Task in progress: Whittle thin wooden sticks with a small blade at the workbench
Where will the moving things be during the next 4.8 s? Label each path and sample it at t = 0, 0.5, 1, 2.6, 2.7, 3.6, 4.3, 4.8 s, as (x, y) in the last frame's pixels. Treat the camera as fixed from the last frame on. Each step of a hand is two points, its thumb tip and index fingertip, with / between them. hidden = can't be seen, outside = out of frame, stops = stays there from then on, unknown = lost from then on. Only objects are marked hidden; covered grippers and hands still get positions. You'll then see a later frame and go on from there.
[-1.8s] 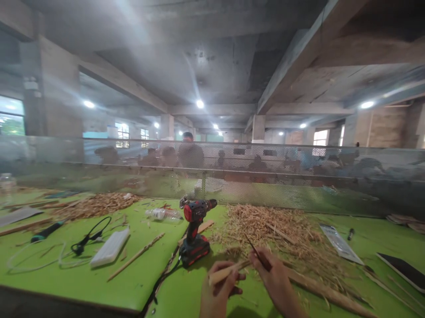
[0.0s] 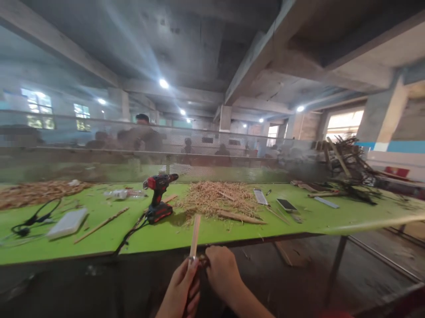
thin flat wooden stick: (194, 245) (196, 238) (193, 232) (191, 236) (188, 234) (177, 241) (182, 245) (191, 220)
small dark carving knife: (202, 259) (200, 251) (201, 247) hidden (223, 195) hidden hidden (204, 197)
left hand: (199, 257)/(199, 270) (204, 253)/(199, 266) (202, 244)/(197, 260) (196, 243)/(196, 258) (193, 241)/(194, 255) (181, 250)/(178, 271) (190, 253)/(187, 278) (191, 223)/(187, 245)
right hand: (210, 260)/(205, 260) (209, 251)/(206, 254) (207, 239)/(205, 243) unknown

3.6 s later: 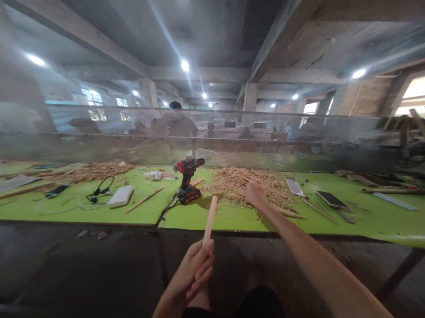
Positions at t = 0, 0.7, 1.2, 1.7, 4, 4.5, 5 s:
thin flat wooden stick: (209, 228) (214, 233) (221, 208) (224, 179) (225, 187) (229, 188) (229, 183)
small dark carving knife: hidden hidden (233, 185) (232, 176) hidden (242, 180) (233, 183)
left hand: (213, 239)/(211, 257) (223, 244)/(220, 266) (221, 211)/(218, 232) (228, 176)/(227, 180) (230, 181)/(228, 184) (235, 184)/(232, 188) (234, 181)/(230, 185)
right hand: (241, 189)/(245, 190) (237, 202)/(235, 206) (225, 185)/(230, 193) (232, 177)/(230, 179) unknown

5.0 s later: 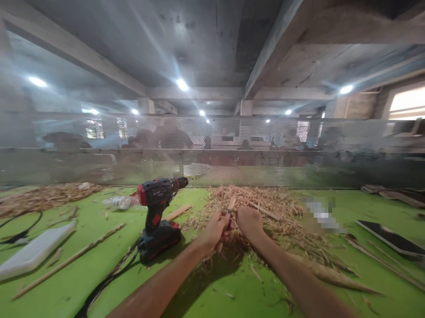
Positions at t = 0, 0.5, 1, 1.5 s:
small dark carving knife: (234, 212) (235, 210) (241, 204) (265, 208)
right hand: (242, 214)/(239, 218) (242, 211)/(240, 215) (249, 205)/(247, 207) (264, 202)/(261, 205)

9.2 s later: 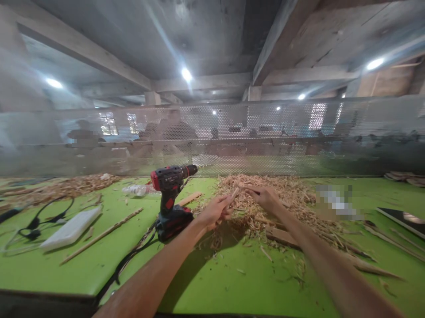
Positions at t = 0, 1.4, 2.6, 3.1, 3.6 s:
thin flat wooden stick: (230, 201) (236, 201) (227, 262) (224, 219) (230, 213)
small dark carving knife: (248, 189) (278, 184) (229, 219) (245, 196) (232, 196)
left hand: (240, 197)/(234, 205) (239, 197)/(235, 204) (221, 192)/(220, 194) (227, 193)/(227, 199) (241, 198)/(236, 215)
right hand: (250, 189)/(247, 191) (270, 181)/(266, 184) (230, 233)/(227, 235) (236, 200)/(235, 204) (235, 209)/(228, 193)

